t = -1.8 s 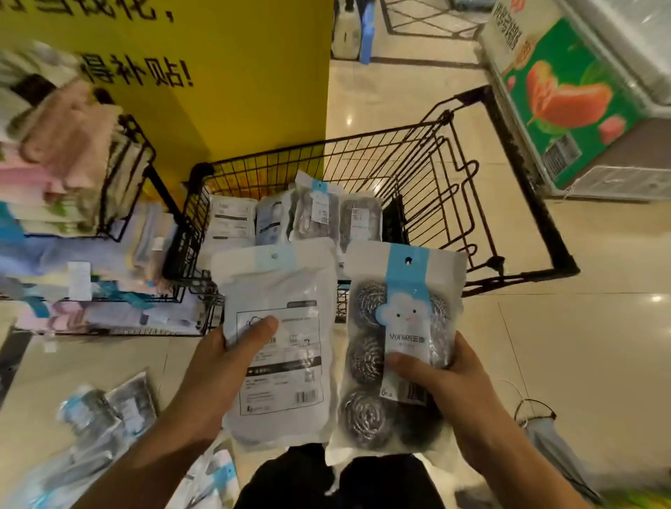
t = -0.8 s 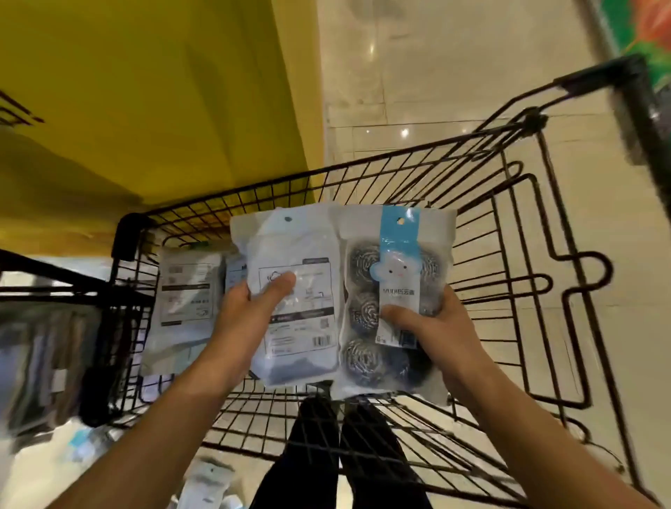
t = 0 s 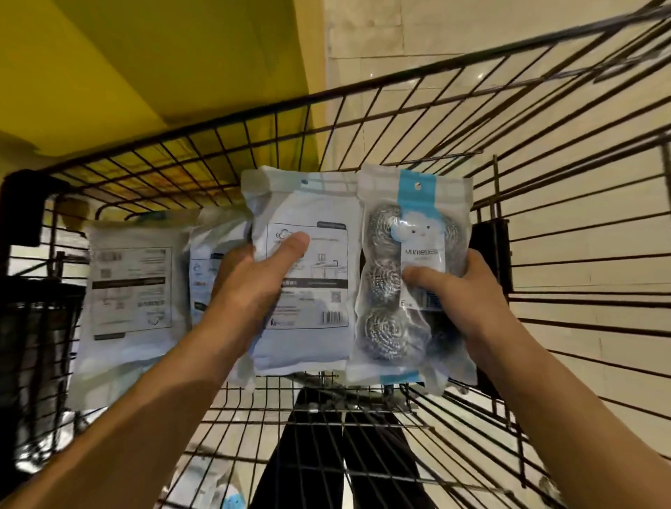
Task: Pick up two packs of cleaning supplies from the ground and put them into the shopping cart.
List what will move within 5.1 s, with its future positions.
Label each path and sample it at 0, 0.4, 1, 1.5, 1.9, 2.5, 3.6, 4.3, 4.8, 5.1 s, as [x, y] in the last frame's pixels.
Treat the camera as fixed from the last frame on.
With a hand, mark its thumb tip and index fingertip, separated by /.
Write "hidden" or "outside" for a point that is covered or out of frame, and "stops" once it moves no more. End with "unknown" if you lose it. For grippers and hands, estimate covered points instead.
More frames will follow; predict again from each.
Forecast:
left hand: [307, 235]/[300, 242] [323, 283]/[285, 251] outside unknown
right hand: [404, 275]/[429, 252] [427, 312]/[463, 288] outside outside outside unknown

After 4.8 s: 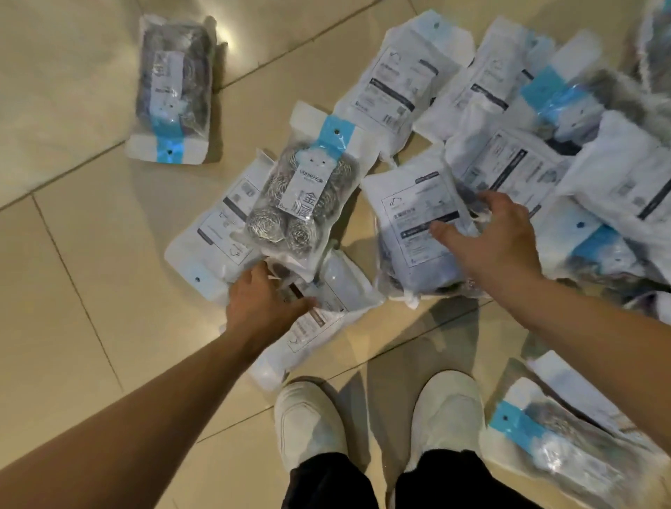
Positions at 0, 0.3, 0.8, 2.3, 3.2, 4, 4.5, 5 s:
white-backed steel wool pack: [311, 318] [313, 314] [312, 337] hidden hidden hidden hidden hidden
white-backed steel wool pack: [421, 222] [422, 225] [442, 264] hidden hidden hidden hidden hidden
left hand: [326, 298]/[280, 269] [326, 314]/[282, 274] [324, 344]/[284, 329] unknown
right hand: [428, 226]/[472, 199] [406, 225]/[453, 204] [436, 269]/[466, 246] unknown

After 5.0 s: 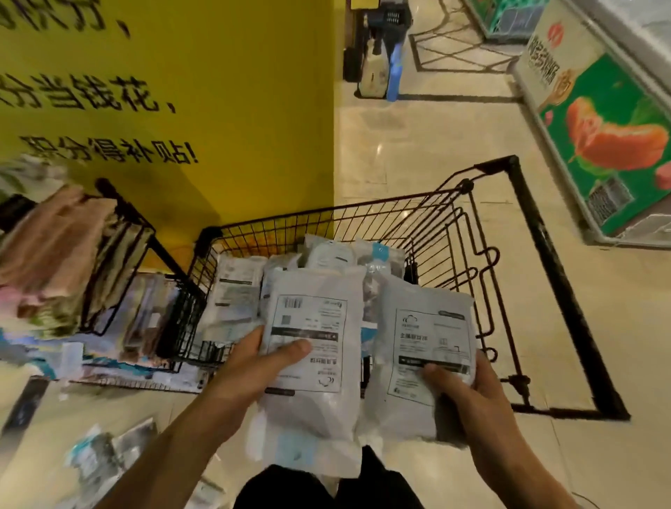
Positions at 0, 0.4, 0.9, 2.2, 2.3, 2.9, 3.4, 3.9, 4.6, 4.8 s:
white-backed steel wool pack: [310, 365] [321, 266] [332, 277] [328, 279] [328, 279] [328, 279] [328, 279] hidden hidden hidden
white-backed steel wool pack: [421, 359] [390, 268] [382, 278] [384, 280] [384, 280] [384, 280] hidden hidden hidden hidden
left hand: [308, 347]/[306, 328] [324, 254]/[319, 251] [334, 267]/[329, 260] [265, 342]/[252, 329] [276, 358]/[254, 344] outside outside unknown
right hand: [426, 376]/[437, 346] [393, 279]/[402, 264] [384, 283]/[393, 272] [390, 329]/[393, 310] [386, 331]/[388, 314] [299, 457]/[291, 439] outside outside outside outside

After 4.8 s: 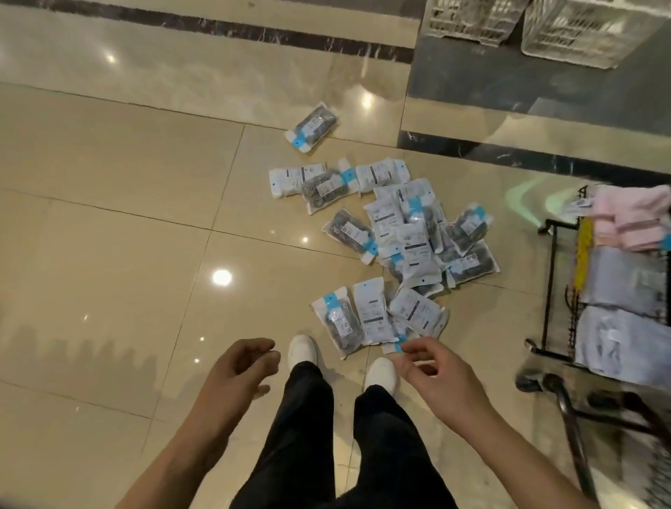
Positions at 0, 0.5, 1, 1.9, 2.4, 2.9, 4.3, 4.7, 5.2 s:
clear steel wool pack with blue label: [339, 322] [339, 322] [338, 322] [332, 324] [353, 319] [458, 284] outside outside outside
white-backed steel wool pack: [373, 311] [373, 311] [367, 307] [383, 320] [463, 353] [607, 381] outside outside outside
left hand: [278, 354]/[277, 344] [334, 321]/[325, 316] [339, 329]/[320, 332] [336, 330]/[335, 329] [364, 337]/[354, 315] [479, 287]/[466, 281] unknown
right hand: [394, 359]/[400, 351] [367, 310]/[378, 309] [366, 315]/[386, 311] [378, 322]/[382, 318] [463, 371]/[476, 347] [616, 409]/[648, 385] unknown

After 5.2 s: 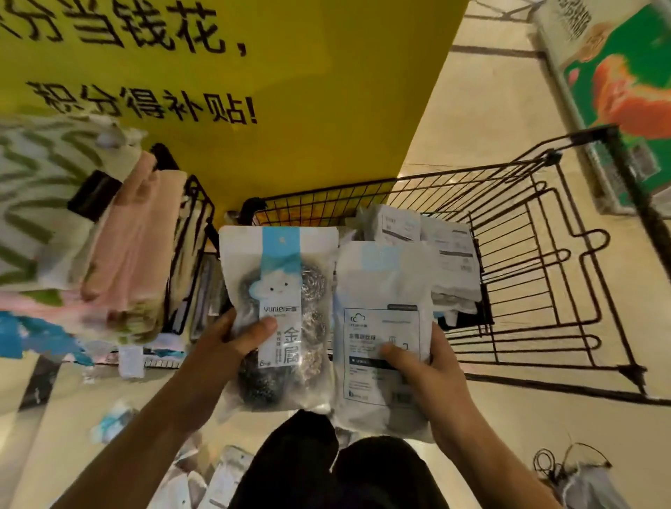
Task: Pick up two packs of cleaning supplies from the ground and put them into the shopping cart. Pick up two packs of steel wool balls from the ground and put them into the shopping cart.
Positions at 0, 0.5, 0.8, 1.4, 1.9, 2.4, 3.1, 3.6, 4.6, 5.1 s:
clear steel wool pack with blue label: [279, 318] [274, 256] [277, 261] [281, 257] [282, 268] stops
white-backed steel wool pack: [385, 338] [334, 256] [333, 261] [331, 254] [331, 269] stops
left hand: [276, 328]/[277, 306] [281, 247]/[266, 245] [280, 262]/[277, 260] [287, 278]/[271, 259] [285, 331]/[276, 313] [282, 391]/[271, 368] outside outside unknown
right hand: [380, 354]/[394, 325] [328, 264]/[339, 246] [327, 263]/[342, 254] [320, 274]/[345, 248] [349, 326]/[353, 317] [408, 370]/[404, 354] outside outside outside outside

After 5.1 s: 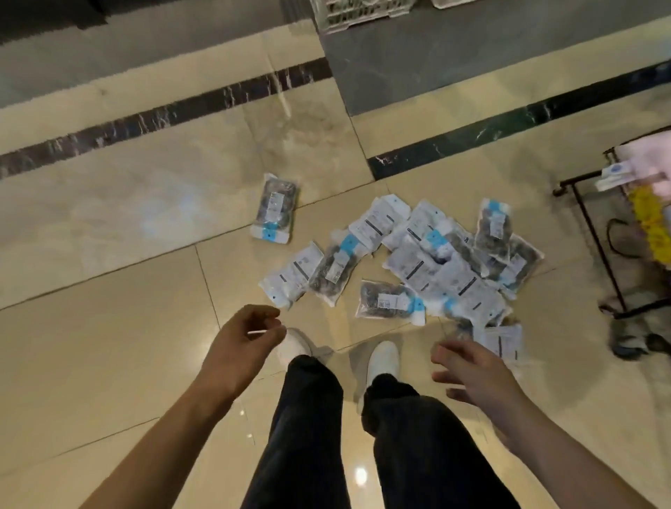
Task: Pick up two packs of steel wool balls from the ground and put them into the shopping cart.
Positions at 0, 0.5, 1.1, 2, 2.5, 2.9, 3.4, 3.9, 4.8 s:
clear steel wool pack with blue label: [275, 209] [275, 209] [275, 207] [287, 232] [295, 265] [313, 310] [474, 452] outside hidden
clear steel wool pack with blue label: [337, 268] [337, 268] [332, 266] [331, 267] [340, 275] [398, 315] [640, 495] outside hidden
left hand: [281, 328]/[281, 313] [299, 245]/[294, 238] [291, 223]/[268, 207] [298, 239]/[273, 238] [300, 268]/[292, 265] [320, 334]/[295, 310] outside/[428, 412] outside unknown
right hand: [432, 349]/[432, 346] [336, 270]/[341, 273] [325, 256]/[342, 266] [326, 263]/[339, 258] [330, 271]/[348, 268] [383, 299]/[427, 301] [633, 491]/outside outside unknown

